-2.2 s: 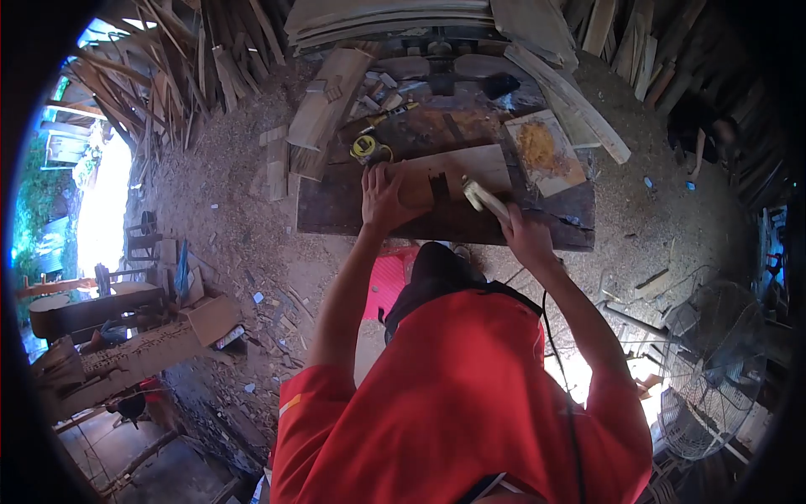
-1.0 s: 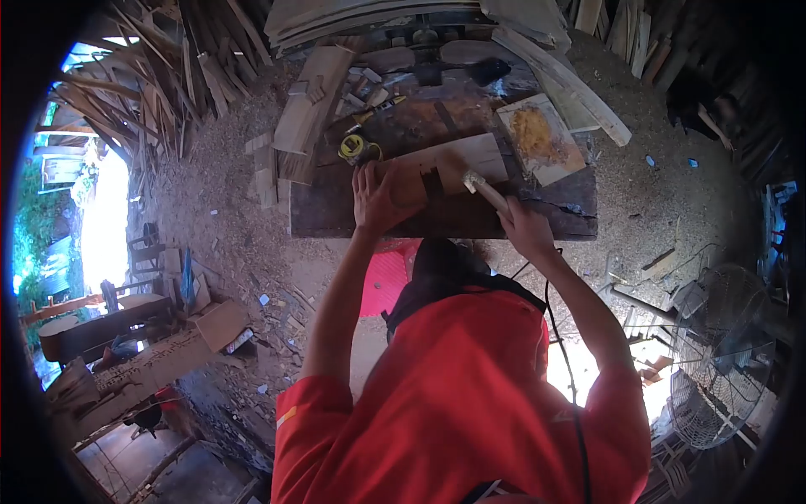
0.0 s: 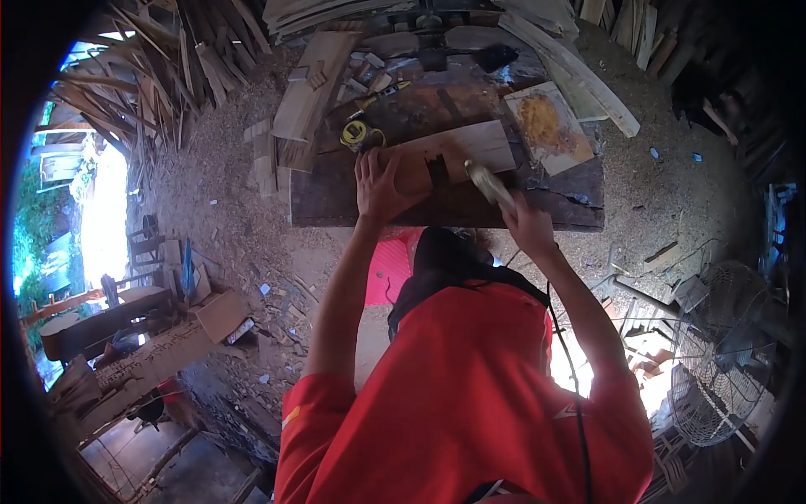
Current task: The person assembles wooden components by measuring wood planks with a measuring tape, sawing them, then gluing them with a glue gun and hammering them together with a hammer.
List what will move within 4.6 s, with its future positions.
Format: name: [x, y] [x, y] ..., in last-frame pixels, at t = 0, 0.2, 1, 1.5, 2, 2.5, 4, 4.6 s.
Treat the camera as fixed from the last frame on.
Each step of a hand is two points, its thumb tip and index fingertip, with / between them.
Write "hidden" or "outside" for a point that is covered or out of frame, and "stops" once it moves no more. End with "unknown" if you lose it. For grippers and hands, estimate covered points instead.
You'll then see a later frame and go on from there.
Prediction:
hammer with a pale wooden handle: [492, 188] [497, 192] [498, 183] [504, 184] [506, 183] [509, 177] [571, 152] [552, 93]
left hand: [424, 190]/[402, 145] [424, 192]/[402, 147] [424, 192]/[401, 147] [424, 191]/[401, 144] [426, 191]/[403, 145] [426, 192]/[401, 145] [471, 177]/[462, 149] [473, 175]/[459, 140]
right hand: [503, 207]/[507, 193] [501, 210]/[508, 195] [497, 207]/[508, 201] [501, 206]/[511, 197] [502, 206]/[513, 201] [501, 200]/[514, 197] [560, 171]/[569, 174] [549, 115]/[559, 98]

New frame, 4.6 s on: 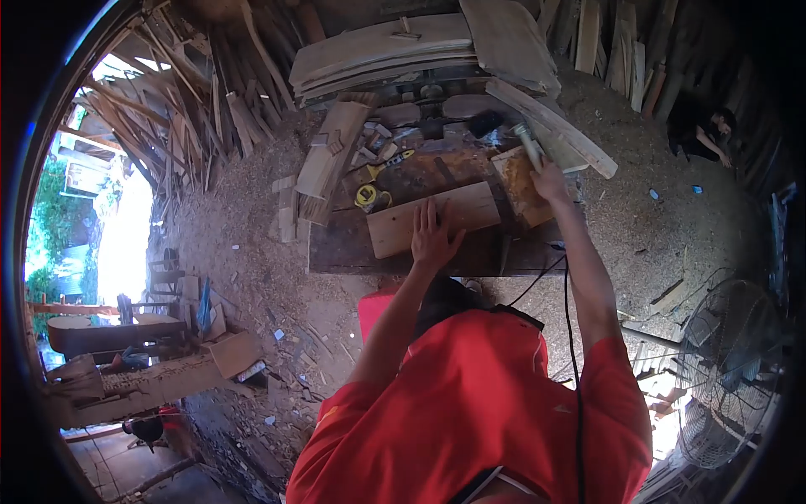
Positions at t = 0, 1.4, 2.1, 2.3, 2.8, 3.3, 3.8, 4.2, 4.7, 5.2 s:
hammer with a pale wooden handle: [533, 151] [536, 183] stops
left hand: [462, 230]/[449, 200] [463, 230]/[449, 200] [463, 230]/[449, 198] [463, 230]/[447, 198] [460, 225]/[449, 200] [506, 221]/[503, 211] [504, 220]/[500, 203] [504, 220]/[499, 207] [507, 208]/[504, 203] [441, 207]/[441, 201]
right hand: [531, 172]/[540, 155] [540, 215]/[558, 209] stops

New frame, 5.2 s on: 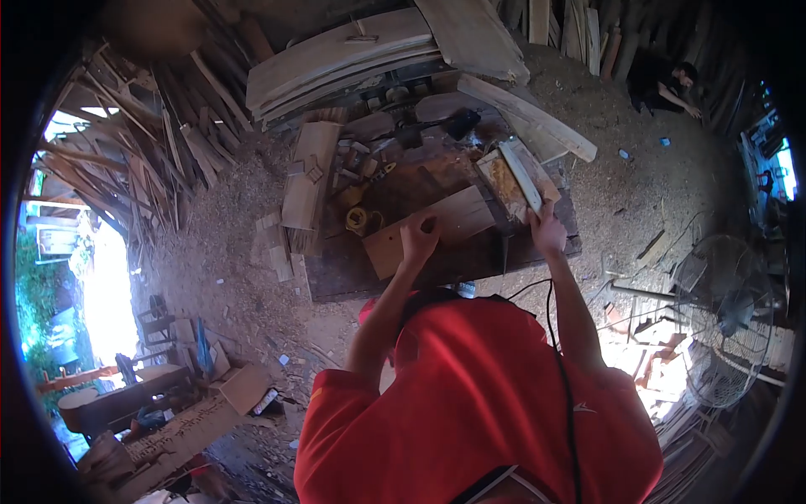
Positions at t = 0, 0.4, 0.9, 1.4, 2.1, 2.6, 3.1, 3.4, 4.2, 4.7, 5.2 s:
hammer with a pale wooden handle: [521, 176] [525, 178] [527, 176] [527, 176] [527, 176] [528, 177] [528, 178] [531, 172] [469, 216] [449, 202] [449, 199]
left hand: [437, 220]/[435, 214] [440, 221]/[442, 215] [449, 217]/[450, 212] [450, 223]/[453, 216] [454, 226]/[459, 219] [454, 225]/[458, 217] [454, 226]/[458, 214] [454, 227]/[455, 205] [454, 228]/[438, 196] stops
right hand: [531, 210]/[547, 199] [531, 210]/[547, 201] [531, 209]/[548, 201] [531, 209]/[548, 202] [531, 209]/[549, 202] [531, 209]/[548, 203] [529, 211]/[548, 204] [531, 207]/[546, 205] [473, 243]/[479, 236] [451, 227]/[465, 221] [450, 222]/[456, 203]

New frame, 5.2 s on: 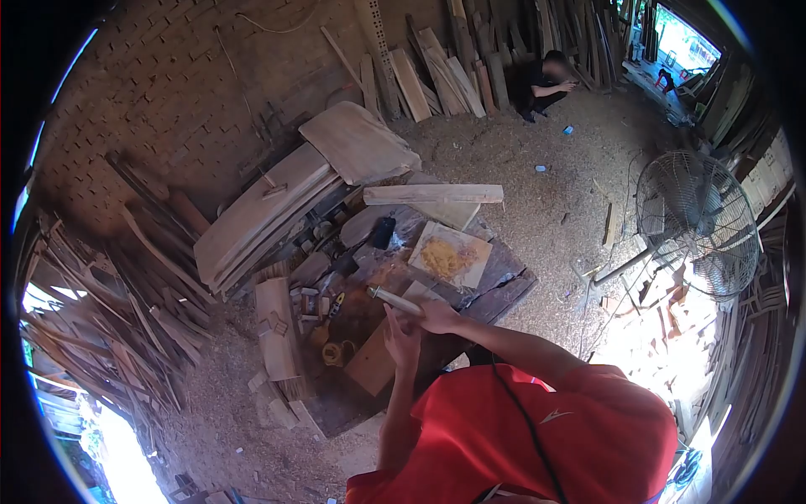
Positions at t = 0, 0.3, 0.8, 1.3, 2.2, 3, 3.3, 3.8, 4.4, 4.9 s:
hammer with a pale wooden handle: [399, 302] [400, 302] [398, 302] [407, 296] [446, 309] [438, 318] stops
left hand: [412, 324]/[384, 304] [413, 324]/[385, 304] [414, 325]/[389, 303] [414, 321]/[381, 304] [413, 323]/[382, 304] [412, 322]/[382, 304] [413, 322]/[382, 304] [413, 323]/[382, 305] [426, 341]/[379, 313] [423, 339]/[379, 313]
right hand: [409, 321]/[407, 303] [410, 320]/[412, 308] [412, 320]/[411, 308] [416, 314]/[426, 308] [452, 323]/[458, 312] [448, 331]/[457, 320] stops

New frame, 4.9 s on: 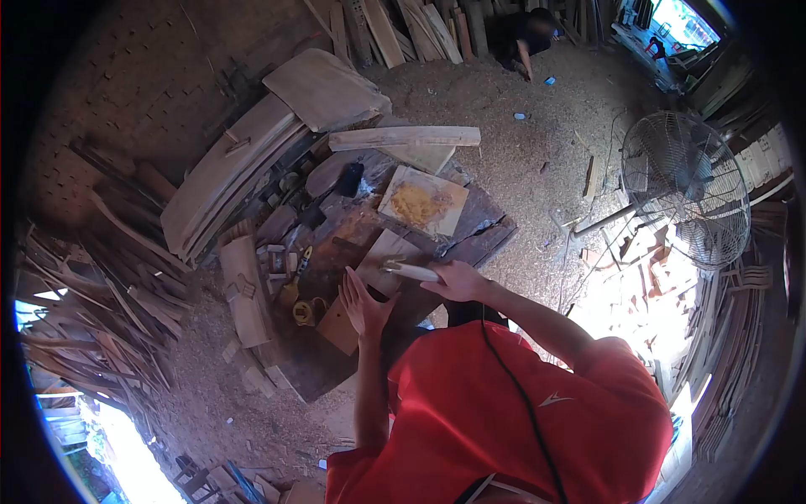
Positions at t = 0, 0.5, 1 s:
hammer with a pale wooden handle: [413, 272] [416, 273] [426, 227]
left hand: [397, 293]/[348, 266] [395, 290]/[360, 268] [387, 273]/[363, 262]
right hand: [421, 285]/[430, 274] [426, 287]/[438, 277] [431, 242]/[444, 237]

